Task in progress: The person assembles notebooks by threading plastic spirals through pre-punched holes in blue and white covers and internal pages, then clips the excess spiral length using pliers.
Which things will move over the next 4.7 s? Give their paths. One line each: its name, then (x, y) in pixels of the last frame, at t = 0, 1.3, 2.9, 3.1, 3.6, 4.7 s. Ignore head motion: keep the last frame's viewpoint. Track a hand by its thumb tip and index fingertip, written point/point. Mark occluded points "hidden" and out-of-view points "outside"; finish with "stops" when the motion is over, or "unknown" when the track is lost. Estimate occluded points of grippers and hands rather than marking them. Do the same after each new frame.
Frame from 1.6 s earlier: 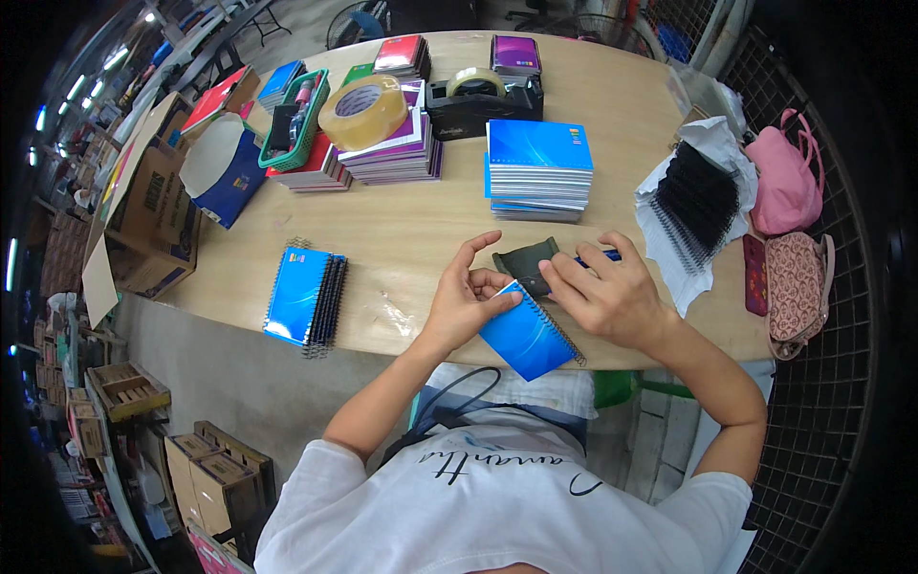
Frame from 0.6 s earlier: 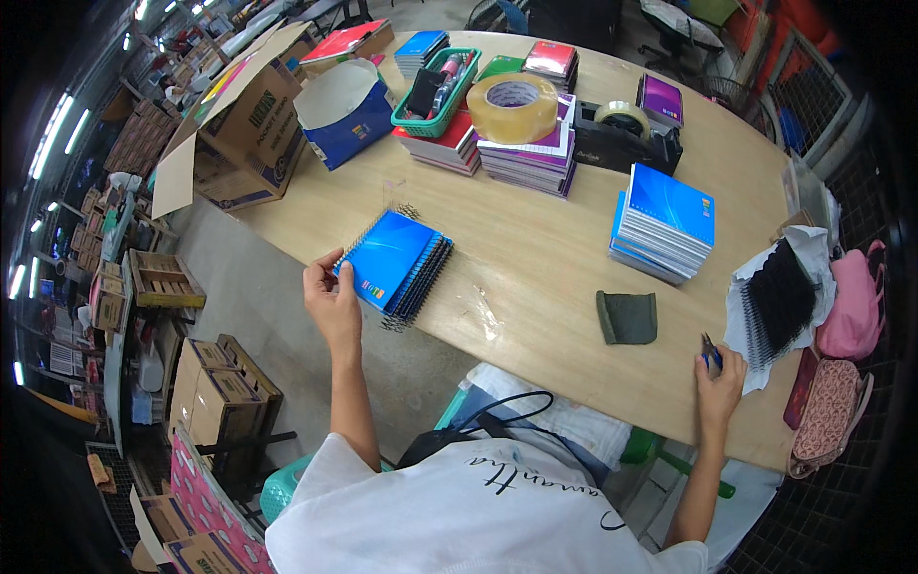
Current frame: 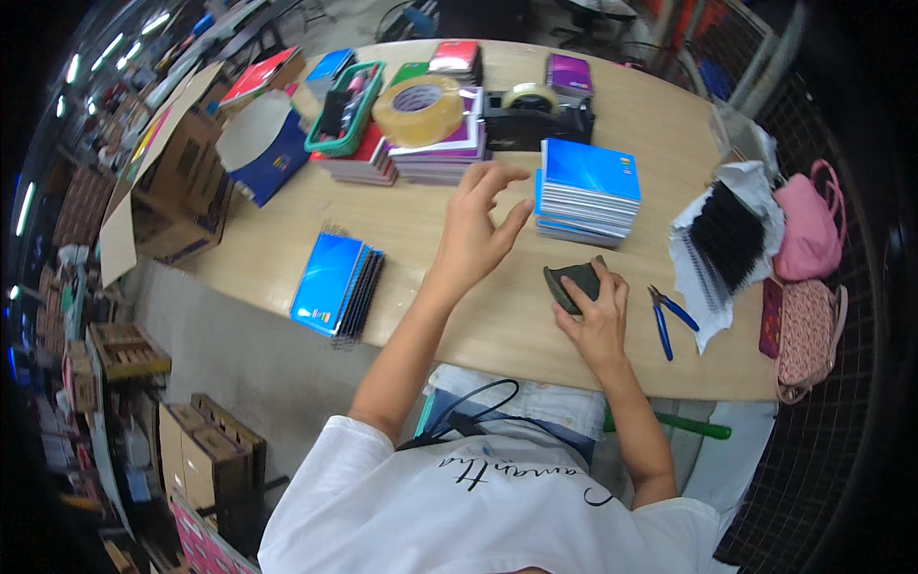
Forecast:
dark green rubber pad: (574, 286) (602, 288) stops
small blue notebook: (591, 169) (587, 172) (530, 289) (526, 294) (538, 313) (535, 314)
black spiral coil: hidden hidden hidden hidden (625, 322) (609, 340)
left hand: (525, 207)/(525, 177) (608, 192)/(625, 185) (496, 281)/(505, 258) (525, 305)/(513, 281) (545, 315)/(526, 299) (547, 320)/(527, 300)
right hand: (559, 317)/(569, 279) (686, 274)/(695, 270) (697, 271)/(700, 262) (709, 260)/(707, 244) (612, 322)/(610, 308) (584, 330)/(589, 317)

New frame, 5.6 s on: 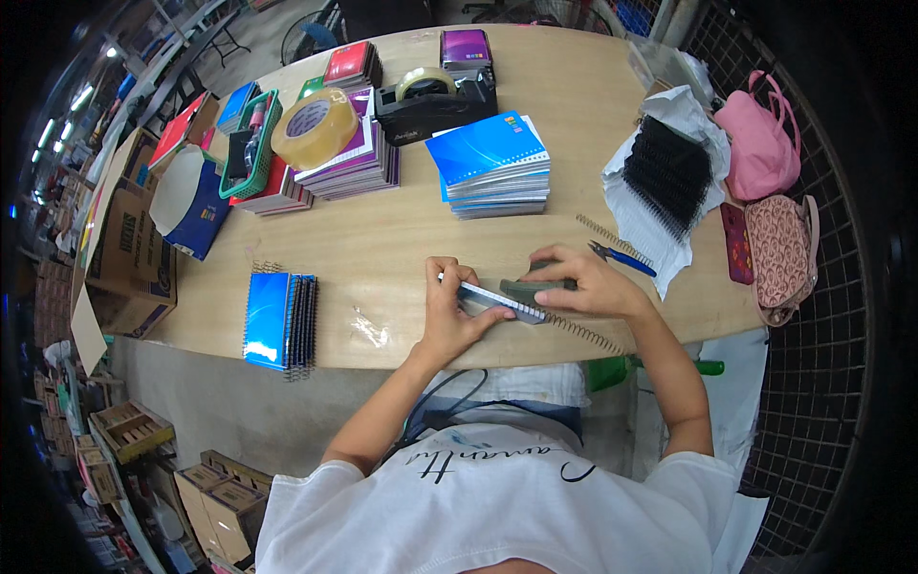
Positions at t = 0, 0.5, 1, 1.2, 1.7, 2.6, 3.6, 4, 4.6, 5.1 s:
dark green rubber pad: (536, 287) (547, 285) (523, 287) (543, 279) (530, 290) (538, 273) (493, 259) stops
small blue notebook: (492, 300) (509, 305) (514, 302) (509, 306) (515, 311) (528, 297) (523, 324) stops
black spiral coil: (571, 327) (566, 323) (549, 316) (548, 324) (539, 328) (546, 304) (547, 310) stops
left hand: (513, 316)/(473, 284) (523, 318)/(482, 282) (521, 309)/(482, 270) (482, 296)/(468, 267) (481, 289)/(468, 259) (488, 286)/(473, 248) (504, 307)/(478, 243) (506, 306)/(478, 243) (507, 304)/(475, 240) (499, 303)/(465, 237)
right hand: (549, 304)/(528, 286) (547, 299)/(521, 287) (538, 287)/(526, 276) (547, 284)/(523, 281) (540, 291)/(517, 274) (537, 274)/(523, 277) (530, 321)/(530, 296) (511, 319)/(525, 302) (518, 311)/(526, 295) (583, 278)/(601, 257)

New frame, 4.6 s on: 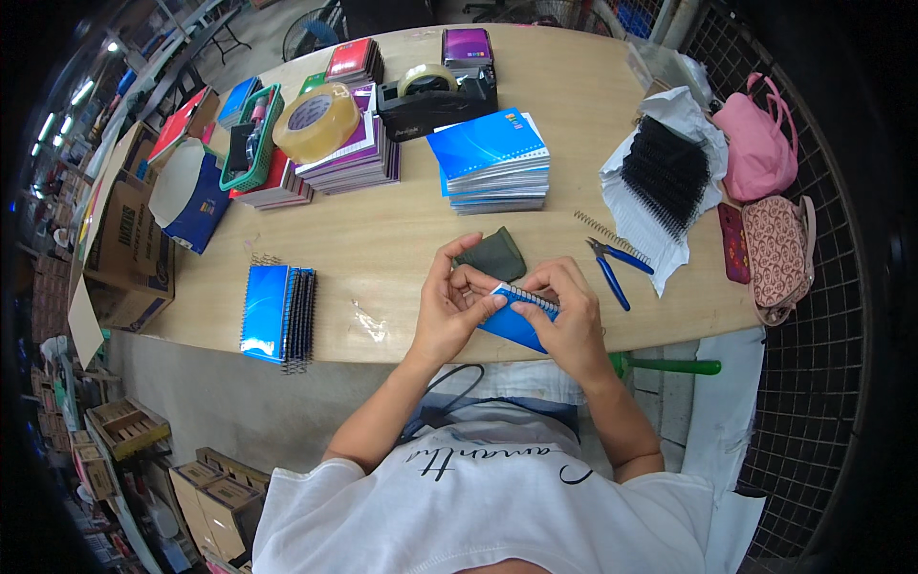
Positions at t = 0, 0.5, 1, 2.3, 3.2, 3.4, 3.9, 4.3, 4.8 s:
blue-handled cutting pliers: (611, 265) (605, 263) (564, 271) (591, 256) (612, 265) stops
dark green rubber pad: (492, 257) (492, 257) (492, 257) (492, 257) (492, 257) (485, 247) (541, 247) stops
small blue notebook: (518, 319) (522, 321) (521, 325) (447, 301) (262, 302) stops
black spiral coil: (542, 303) (543, 306) (543, 308) (448, 275) hidden hidden hidden hidden hidden
left hand: (506, 298)/(475, 234) (498, 297)/(465, 232) (500, 291)/(474, 232) (393, 294)/(392, 260) (338, 222)/(347, 200) (480, 151)/(506, 125) (525, 166)/(543, 131) (519, 126)/(524, 117) (529, 163)/(534, 124)
right hand: (517, 305)/(525, 290) (581, 274)/(599, 254) (568, 287)/(571, 248) (578, 275)/(583, 252) (512, 288)/(504, 253) (510, 272)/(505, 254) (557, 270)/(564, 246) (559, 251)/(564, 229) (568, 251)/(575, 232)

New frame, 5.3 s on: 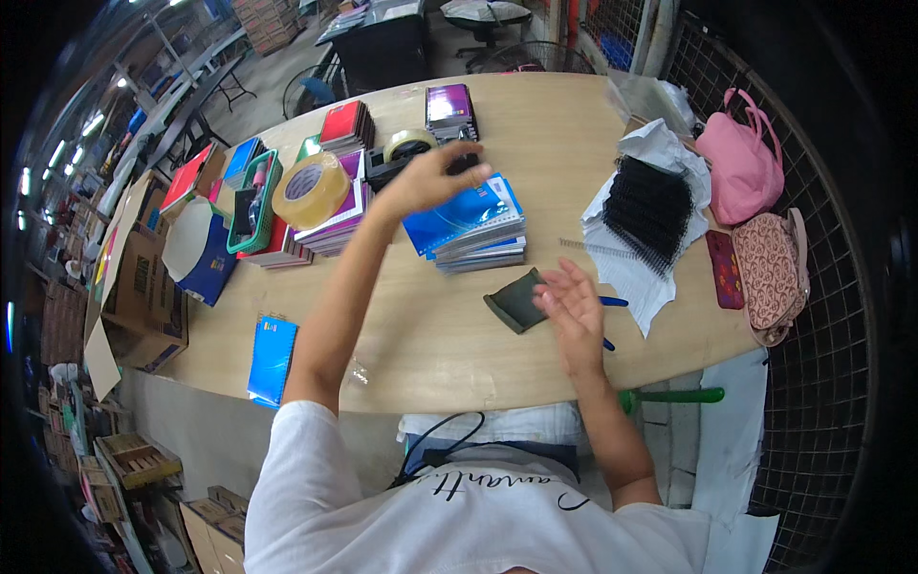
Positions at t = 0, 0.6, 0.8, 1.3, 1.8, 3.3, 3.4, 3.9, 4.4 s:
dark green rubber pad: (519, 301) (519, 301) (519, 301) (511, 304) (534, 276) stops
small blue notebook: hidden (473, 233) (485, 219) (474, 203) (417, 262) (471, 330) stops
stack of unbound blue notebooks: (470, 225) (459, 235) (452, 220) stops
black spiral coil: (598, 250) (598, 250) (598, 250) (598, 250) (585, 249) (542, 325) (541, 326) (539, 336) (536, 332)
left hand: (487, 173)/(478, 158) (459, 232)/(470, 241) (488, 221)/(495, 215) (443, 209)/(408, 203) (389, 274)/(365, 237) (466, 330)/(449, 320) (467, 330)/(449, 321) (482, 335)/(451, 321) (484, 333)/(452, 320)
right hand: (539, 297)/(546, 270) (467, 198)/(454, 217) (458, 190)/(457, 205) (518, 311)/(521, 273) (568, 266)/(570, 240) (527, 330)/(523, 320) (525, 335)/(521, 323) (526, 341)/(519, 327) (518, 341)/(516, 320)

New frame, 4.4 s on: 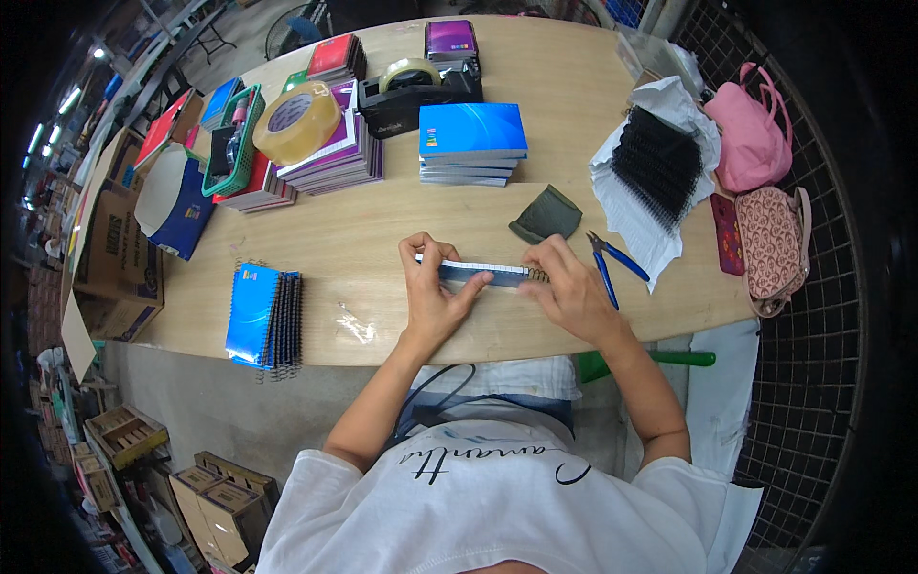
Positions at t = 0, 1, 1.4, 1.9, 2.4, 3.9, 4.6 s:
blue-handled cutting pliers: (610, 260) (610, 260) (610, 260) (610, 260) (610, 260) (538, 248) (516, 276)
dark green rubber pad: (546, 215) (534, 256) (526, 252) (509, 262) (498, 235) stops
small blue notebook: (476, 273) (481, 276) (498, 280) (492, 279) (505, 284) (495, 315) (491, 314)
black spiral coil: (548, 277) (549, 315) (553, 288) (527, 291) (515, 273) (516, 297) (508, 294)
left hand: (488, 276)/(453, 261) (500, 287)/(462, 254) (506, 290)/(469, 254) (460, 268)/(445, 228) (462, 265)/(447, 222) (471, 285)/(441, 216) (469, 285)/(436, 213)
right hand: (526, 286)/(525, 263) (549, 270)/(521, 258) (537, 270)/(512, 253) (511, 263)/(499, 250) (505, 249)/(496, 224) (531, 268)/(514, 247) (528, 276)/(513, 249)

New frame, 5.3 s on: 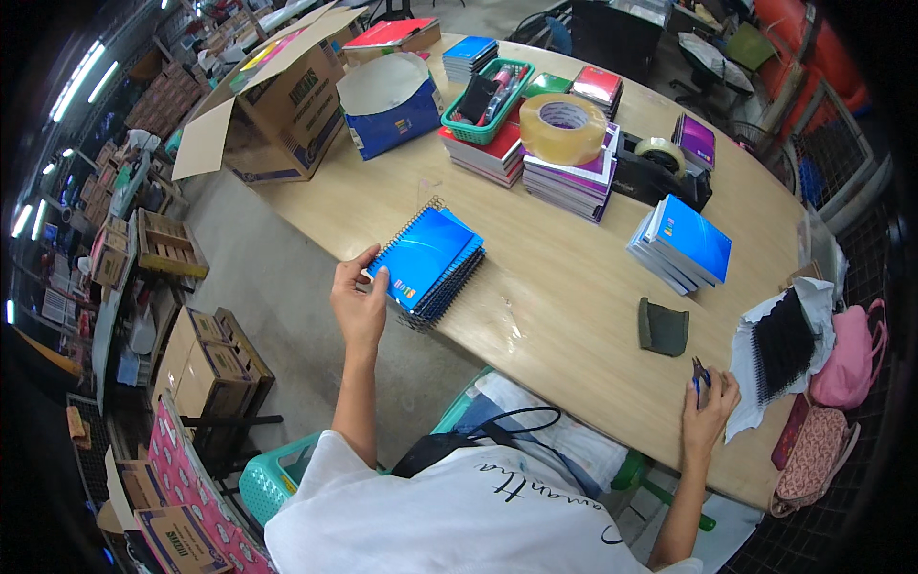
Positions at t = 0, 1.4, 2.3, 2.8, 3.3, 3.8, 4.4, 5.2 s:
blue-handled cutting pliers: (701, 379) (718, 387) stops
dark green rubber pad: (663, 327) (652, 310) (654, 310) (654, 310) (654, 310) (654, 310) (647, 302) (660, 362)
small blue notebook: (694, 238) (687, 229) (613, 356) (618, 361) (617, 360) (618, 363) (622, 364) (608, 347)
black spiral coil: hidden hidden (748, 347) (679, 390) (672, 399) (685, 409) (666, 393) (648, 405)
left hand: (384, 269)/(376, 247) (662, 208)/(645, 199) (595, 349)/(614, 334) (616, 358)/(615, 340) (615, 358)/(614, 341) (616, 360)/(613, 345) (626, 374)/(614, 343) (614, 361)/(604, 326)
right hand: (697, 386)/(715, 369) (640, 331)/(667, 297) (742, 358)/(749, 353) (672, 390)/(675, 379) (665, 398)/(667, 388) (654, 393)/(663, 381) (633, 322)/(658, 300) (669, 373)/(662, 347)

